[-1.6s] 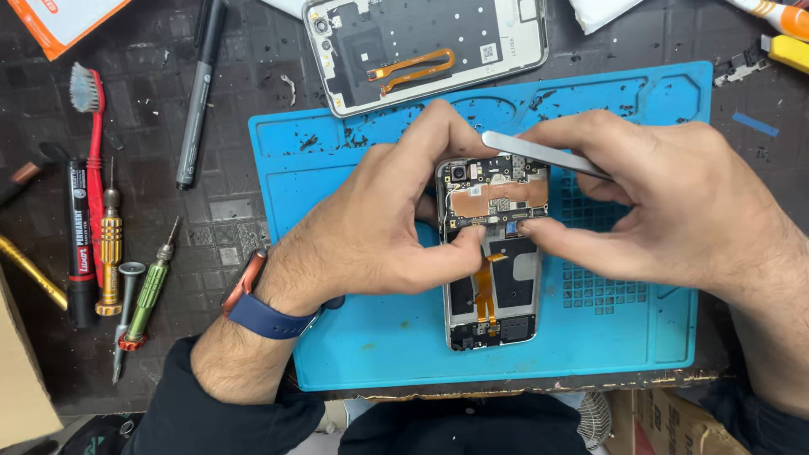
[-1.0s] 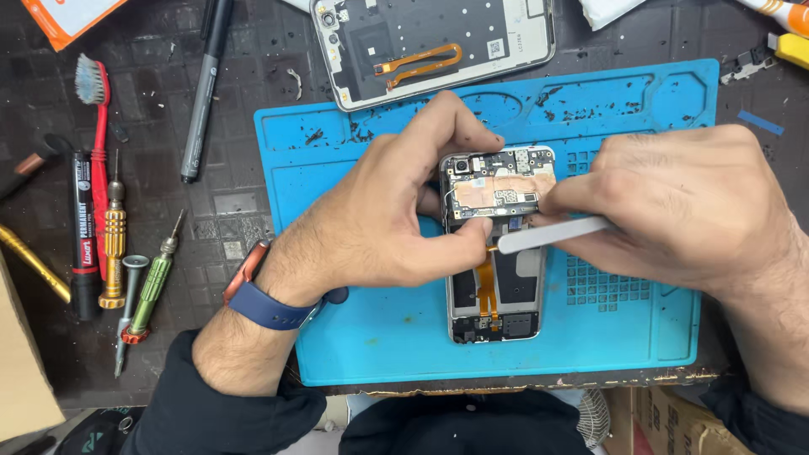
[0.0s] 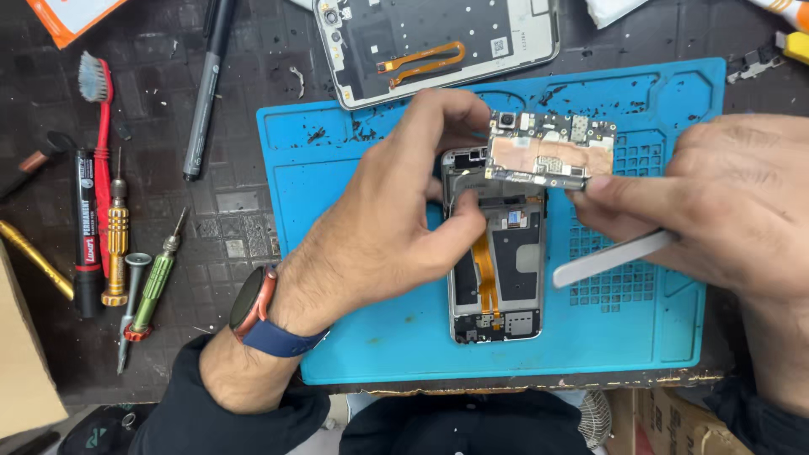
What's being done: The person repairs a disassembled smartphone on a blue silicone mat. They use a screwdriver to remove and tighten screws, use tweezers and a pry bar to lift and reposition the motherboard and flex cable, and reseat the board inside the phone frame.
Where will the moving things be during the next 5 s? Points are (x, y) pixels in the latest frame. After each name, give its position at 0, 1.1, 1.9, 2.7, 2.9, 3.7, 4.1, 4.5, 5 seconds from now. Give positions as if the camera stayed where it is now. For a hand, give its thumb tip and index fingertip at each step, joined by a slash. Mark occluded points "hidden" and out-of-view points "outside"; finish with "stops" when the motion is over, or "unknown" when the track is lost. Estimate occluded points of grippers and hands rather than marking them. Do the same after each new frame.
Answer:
motherboard with copper foil: (550, 150) (525, 184) (518, 199) (504, 193) (503, 191) (513, 187) (516, 169) (518, 160) (500, 120)
gray metal tweezers: (614, 257) (605, 315) (563, 203) (508, 226) (511, 223) (589, 145) (652, 36) (643, 15) (567, 125)
square rear camera module: (507, 121) (473, 162) (485, 188) (477, 186) (477, 185) (479, 176) (473, 159) (477, 161) hidden
left hand: (467, 209)/(467, 123) (509, 202)/(492, 161) (517, 224)/(507, 142) (518, 218)/(502, 127) (521, 217)/(503, 120) (517, 208)/(495, 142) (516, 197)/(494, 135) (496, 190)/(497, 119) (482, 174)/(463, 68)
right hand: (576, 213)/(587, 183) (562, 274)/(572, 221) (547, 187)/(560, 157) (546, 186)/(539, 165) (540, 189)/(542, 164) (568, 149)/(585, 122) (606, 52)/(616, 59) (610, 2)/outside (518, 163)/(508, 141)

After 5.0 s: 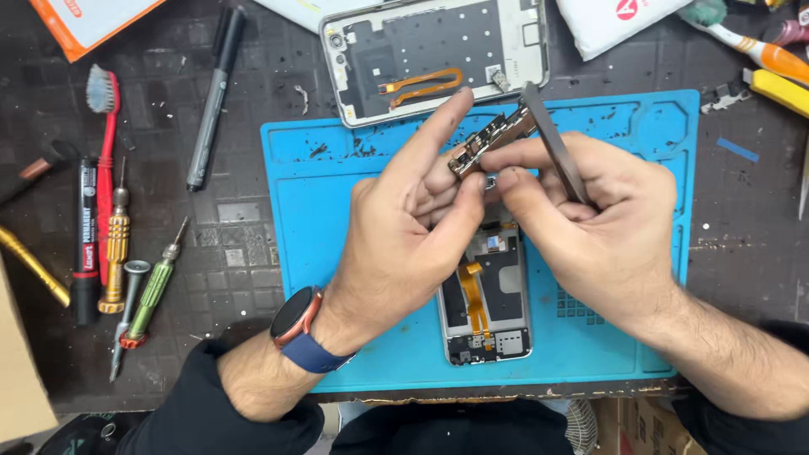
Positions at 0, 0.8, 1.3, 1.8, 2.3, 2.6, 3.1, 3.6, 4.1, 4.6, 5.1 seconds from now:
motherboard with copper foil: (493, 139) (530, 147) (538, 148) (503, 124) (443, 88) (445, 100) (502, 173) stops
gray metal tweezers: (556, 145) (573, 132) (581, 130) (600, 153) (551, 57) (615, 53) (602, 75) (554, 102) (558, 98) (564, 96) (559, 109)
square rear camera module: hidden hidden hidden (524, 188) (536, 77) stops
left hand: (475, 190)/(459, 90) (477, 204)/(483, 112) (472, 211)/(491, 122) (463, 183)/(451, 89) (433, 133)/(401, 81) (436, 139)/(413, 92) (478, 185)/(484, 154) (468, 174)/(486, 151) (464, 175)/(491, 138) (465, 169)/(494, 128) (465, 161)/(485, 108)
right hand: (509, 180)/(500, 158) (522, 199)/(518, 197) (525, 199)/(529, 198) (545, 189)/(555, 189) (545, 81)/(571, 81) (581, 56)/(587, 54) (582, 99)/(575, 100) (542, 142)/(534, 140) (548, 133)/(536, 135) (553, 127)/(538, 133) (545, 134)/(541, 143)

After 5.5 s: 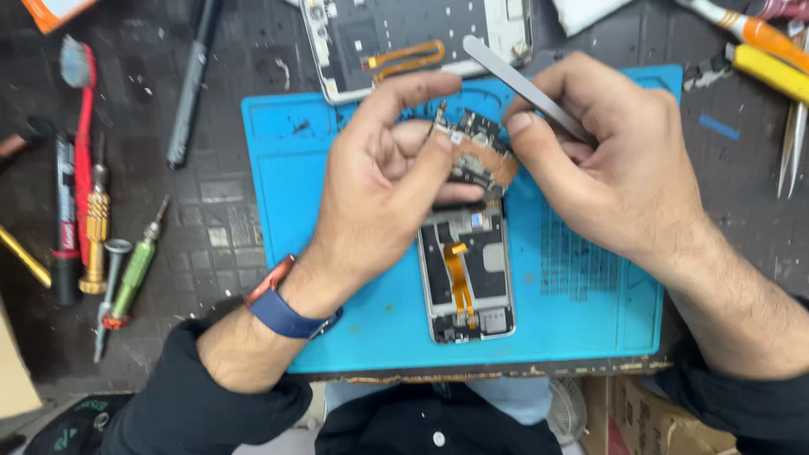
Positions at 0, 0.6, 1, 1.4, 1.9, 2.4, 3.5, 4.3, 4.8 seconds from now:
motherboard with copper foil: (475, 153) (480, 144) (479, 148) (475, 138) (459, 120) (486, 140) (483, 122) (516, 18) outside
gray metal tweezers: (525, 88) (560, 59) (560, 67) (636, 20) (717, 6) (641, 9) (572, 195) (556, 66) (498, 127)
left hand: (448, 138)/(453, 77) (449, 149)/(457, 75) (441, 157)/(454, 85) (440, 151)/(458, 84) (418, 134)/(437, 62) (444, 148)/(464, 78) (430, 158)/(451, 151) (447, 183)/(434, 148) (419, 193)/(393, 205)
right hand: (521, 114)/(525, 118) (554, 94)/(546, 112) (550, 96)/(541, 110) (606, 68)/(566, 95) (682, 63)/(628, 47) (624, 51)/(589, 77) (529, 146)/(553, 140) (557, 58)/(561, 41) (497, 167)/(501, 118)

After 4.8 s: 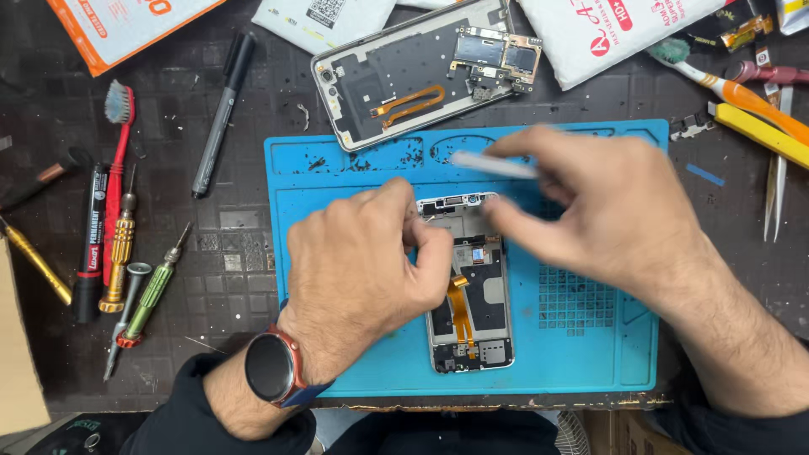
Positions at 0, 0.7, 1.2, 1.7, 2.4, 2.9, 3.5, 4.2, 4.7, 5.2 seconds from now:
gray metal tweezers: (499, 166) (468, 201) (463, 197) (500, 170) hidden hidden hidden hidden hidden hidden
long silver pointed tweezers: (776, 167) (776, 167) (776, 167) (776, 167) (776, 167) (776, 167) (708, 139) (628, 191) (613, 201) (615, 196)
yellow craft knife: (766, 135) (766, 135) (766, 135) (766, 135) (766, 135) (777, 111) (709, 53) (658, 70) stops
orange and white toothbrush: (740, 96) (740, 96) (740, 96) (740, 96) (740, 96) (720, 75) (720, 67) (697, 85) stops
small rectangular earpiece speaker: (454, 201) (454, 201) (454, 201) (454, 201) (454, 201) (458, 216) (464, 214) (475, 213) stops
left hand: (424, 225)/(398, 236) (417, 213)/(422, 188) (423, 210)/(417, 187) (451, 219)/(436, 194) (512, 306)/(451, 193) (508, 291)/(438, 205) (518, 271)/(445, 180) (479, 236)/(479, 204) stops
right hand: (498, 203)/(502, 157) (484, 213)/(488, 188) (487, 212)/(497, 184) (527, 172)/(536, 149) (766, 138)/(800, 120) (737, 174)/(778, 151) (724, 170)/(731, 116) (546, 208)/(566, 179) (542, 223)/(558, 196) (546, 221)/(562, 193)

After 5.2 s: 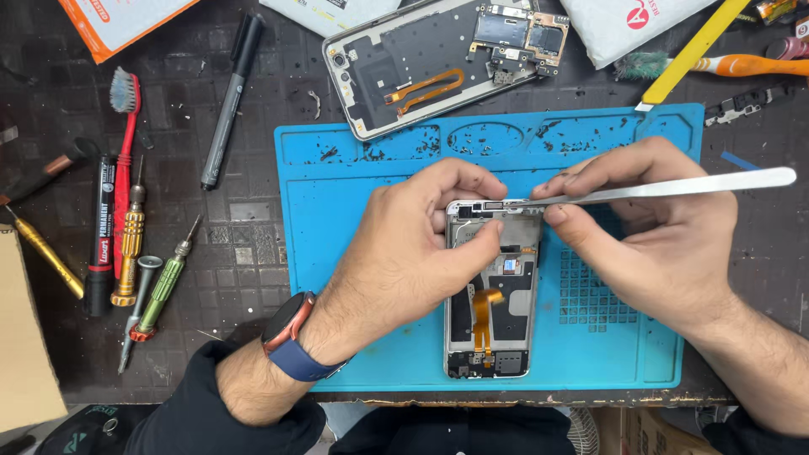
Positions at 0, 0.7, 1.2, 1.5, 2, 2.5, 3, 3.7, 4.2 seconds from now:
open phone frame with orange flex cable: (490, 291) (492, 289) (492, 289) (494, 289) (496, 288) (491, 285) (486, 266) (493, 261) (500, 268)
long silver pointed tweezers: (657, 188) (654, 179) (653, 182) (663, 173) (666, 168) (665, 167) (667, 165) stops
small rectangular earpiece speaker: (493, 205) (493, 207) (493, 208) (496, 207) (499, 206) (473, 162) (447, 145) (427, 100) (427, 100)
left hand: (495, 231)/(495, 197) (497, 231)/(496, 194) (501, 228)/(497, 205) (501, 224)/(494, 201) (505, 224)/(498, 198) (474, 174)/(473, 153) (449, 157)/(453, 129) (437, 174)/(405, 76) (473, 193)/(480, 141)
right hand: (565, 213)/(583, 183) (570, 200)/(594, 185) (570, 205)/(594, 189) (589, 191)/(620, 171) (596, 183)/(623, 160) (589, 191)/(615, 172) (585, 191)/(609, 166) (581, 193)/(600, 171) (591, 185)/(620, 159)

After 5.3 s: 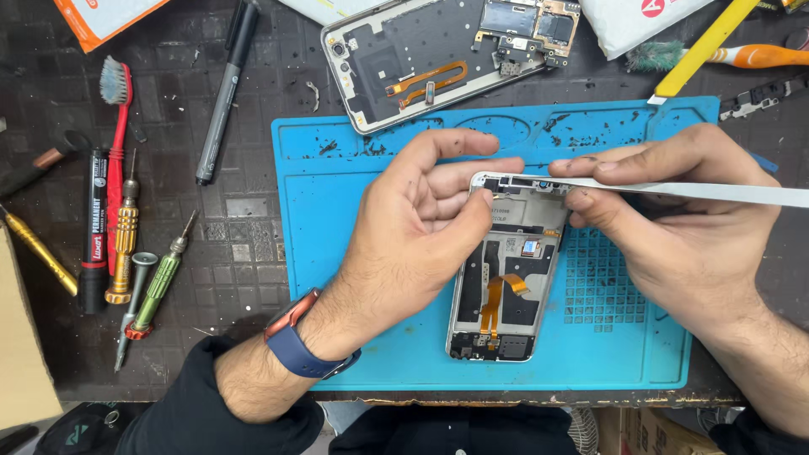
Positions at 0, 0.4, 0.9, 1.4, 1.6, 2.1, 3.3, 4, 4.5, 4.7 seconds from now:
open phone frame with orange flex cable: (506, 268) (505, 269) (506, 270) (506, 270) (506, 271) (507, 271) (503, 288) (507, 262) (508, 280) (506, 279)
long silver pointed tweezers: (676, 190) (674, 181) (669, 192) (642, 225) (639, 227) (631, 237) (622, 254) (707, 175) (713, 172) (715, 170)
left hand: (483, 197)/(490, 149) (483, 197)/(491, 146) (482, 193)/(492, 146) (480, 193)/(493, 149) (480, 192)/(494, 148) (481, 187)/(489, 143) (476, 204)/(459, 185) (493, 199)/(468, 139) (509, 220)/(506, 166) (505, 219)/(501, 175)
right hand: (580, 185)/(621, 179) (587, 184)/(626, 170) (570, 214)/(597, 188) (554, 240)/(567, 213) (552, 244)/(568, 218) (543, 249)/(564, 230) (536, 262)/(572, 256) (624, 190)/(641, 165) (655, 180)/(663, 165) (662, 180)/(667, 165)

